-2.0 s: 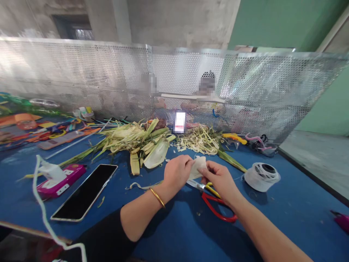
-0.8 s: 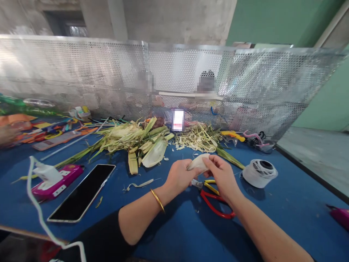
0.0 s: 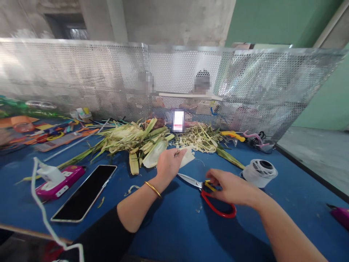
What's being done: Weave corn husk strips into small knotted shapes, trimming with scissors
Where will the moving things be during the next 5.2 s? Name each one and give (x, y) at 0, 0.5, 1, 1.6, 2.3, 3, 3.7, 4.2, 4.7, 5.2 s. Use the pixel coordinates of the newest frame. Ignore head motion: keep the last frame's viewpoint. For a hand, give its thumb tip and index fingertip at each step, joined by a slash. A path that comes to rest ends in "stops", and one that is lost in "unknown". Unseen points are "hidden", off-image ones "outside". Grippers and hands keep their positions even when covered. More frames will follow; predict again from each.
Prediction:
pale green corn husk: (187, 156) (183, 154) (180, 151) (184, 156) (185, 156) (184, 156) (185, 158) (170, 165) (163, 160) (173, 159)
scissors with red and yellow handles: (209, 192) (205, 187) (213, 174) (211, 179) (211, 178) (213, 180) (214, 177) (200, 189) (202, 192) (202, 192)
left hand: (186, 149)/(175, 162) (181, 147)/(171, 159) (177, 144)/(169, 157) (183, 148)/(173, 161) (183, 149)/(176, 161) (185, 151)/(186, 158) (188, 153)/(186, 160) (173, 146)/(171, 147) (166, 142)/(165, 144) (178, 147)/(177, 150)
right hand: (213, 191)/(206, 180) (218, 193)/(201, 177) (206, 177)/(202, 168) (203, 179)/(199, 173) (203, 178)/(200, 179) (202, 181)/(200, 178) (203, 175)/(205, 175) (203, 188)/(201, 184) (179, 169)/(174, 164) (200, 151)/(199, 151)

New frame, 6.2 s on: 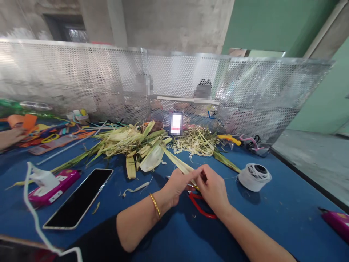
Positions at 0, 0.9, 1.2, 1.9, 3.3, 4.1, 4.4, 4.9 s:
pale green corn husk: (181, 166) (218, 167) (202, 196) (193, 201) (193, 207) (191, 206) (190, 205) (186, 204)
left hand: (201, 169)/(201, 176) (185, 154)/(190, 164) (203, 169)/(203, 172) (196, 170)/(192, 172) (197, 171)/(196, 177) (195, 169)/(196, 174) (198, 169)/(199, 176) (196, 167)/(194, 176)
right hand: (195, 173)/(197, 177) (229, 156)/(227, 160) (199, 165)/(202, 172) (192, 177)/(200, 180) (196, 171)/(199, 175) (196, 170)/(198, 173) (197, 169)/(199, 173) (198, 172)/(198, 175)

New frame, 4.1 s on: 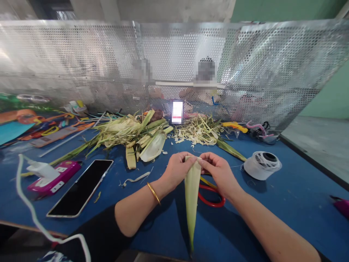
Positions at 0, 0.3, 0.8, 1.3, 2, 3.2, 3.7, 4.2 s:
pale green corn husk: (191, 196) (191, 195) (187, 194) (186, 192) (189, 186) (187, 182) (182, 168) (176, 165)
narrow corn husk strips: hidden hidden hidden hidden (199, 158) (199, 158) (237, 206) hidden
left hand: (197, 158)/(197, 164) (199, 159)/(201, 165) (198, 157)/(195, 166) (193, 156)/(193, 165) (194, 154)/(192, 165) (193, 155)/(190, 163) (186, 150)/(185, 157) (177, 145)/(178, 151)
right hand: (198, 160)/(200, 162) (198, 159)/(201, 163) (200, 161)/(200, 164) (191, 165)/(196, 169) (192, 165)/(199, 171) (193, 167)/(195, 175) (210, 196)/(202, 198) unknown

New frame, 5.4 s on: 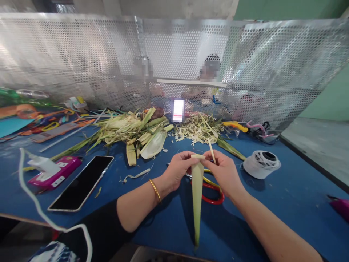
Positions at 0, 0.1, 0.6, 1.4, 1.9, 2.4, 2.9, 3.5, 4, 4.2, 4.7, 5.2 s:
pale green corn husk: (197, 193) (194, 193) (196, 198) (192, 197) (191, 197) (193, 192) (187, 193) (188, 189) (188, 188) (189, 187) (191, 172) (189, 171)
narrow corn husk strips: (213, 154) (211, 154) (212, 154) (209, 154) (210, 154) (212, 153) (211, 155) (207, 158) (202, 163) (199, 164) (204, 159) (207, 158)
left hand: (202, 160)/(198, 161) (201, 158)/(198, 162) (199, 158)/(199, 163) (199, 157)/(199, 162) (199, 158)/(198, 164) (201, 156)/(198, 162) (198, 156)/(195, 164) (195, 153)/(194, 160) (191, 153)/(191, 160) (191, 152)/(190, 159) (192, 147)/(190, 161) (195, 152)/(191, 163)
right hand: (200, 159)/(202, 161) (200, 160)/(202, 162) (200, 160)/(202, 162) (198, 160)/(201, 162) (199, 162)/(202, 165) (199, 160)/(203, 159) (200, 162)/(202, 163) (197, 164)/(200, 168) (193, 169)/(196, 173) (192, 171)/(197, 177) (195, 167)/(199, 171) (197, 165)/(199, 169)

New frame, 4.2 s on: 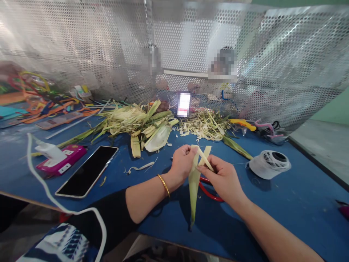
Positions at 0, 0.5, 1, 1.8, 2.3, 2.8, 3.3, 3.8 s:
pale green corn husk: (194, 182) (197, 168) (195, 167) (190, 157) (195, 158) (201, 159) (206, 168) (209, 173)
narrow corn husk strips: (206, 159) (212, 155) (215, 154) (226, 167) (278, 183) (211, 154) (221, 150) (238, 151)
left hand: (198, 148)/(196, 155) (199, 142)/(196, 156) (202, 148)/(197, 158) (194, 142)/(189, 153) unknown
right hand: (198, 167)/(203, 173) (201, 163)/(205, 167) (204, 161)/(206, 165) (210, 174)/(208, 175) (248, 174)/(243, 176) (206, 155)/(207, 166) (218, 147)/(218, 157) (223, 145)/(219, 149)

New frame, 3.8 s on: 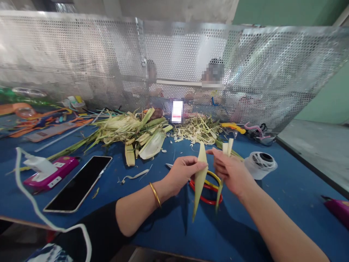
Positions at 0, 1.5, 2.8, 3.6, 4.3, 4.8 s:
pale green corn husk: (200, 178) (200, 197) (194, 197) (195, 194) (198, 198) (186, 194)
narrow corn husk strips: (226, 154) (213, 158) (211, 158) (213, 157) (213, 158) (210, 161)
left hand: (210, 163)/(203, 172) (199, 160)/(199, 165) (198, 160)/(199, 164) (198, 158)/(198, 163) (198, 158)/(197, 164) (195, 157)/(195, 163)
right hand: (212, 149)/(210, 154) (199, 160)/(200, 162) (201, 160)/(203, 165) (197, 161)/(202, 162) (198, 162)/(202, 164) (198, 163)/(199, 165)

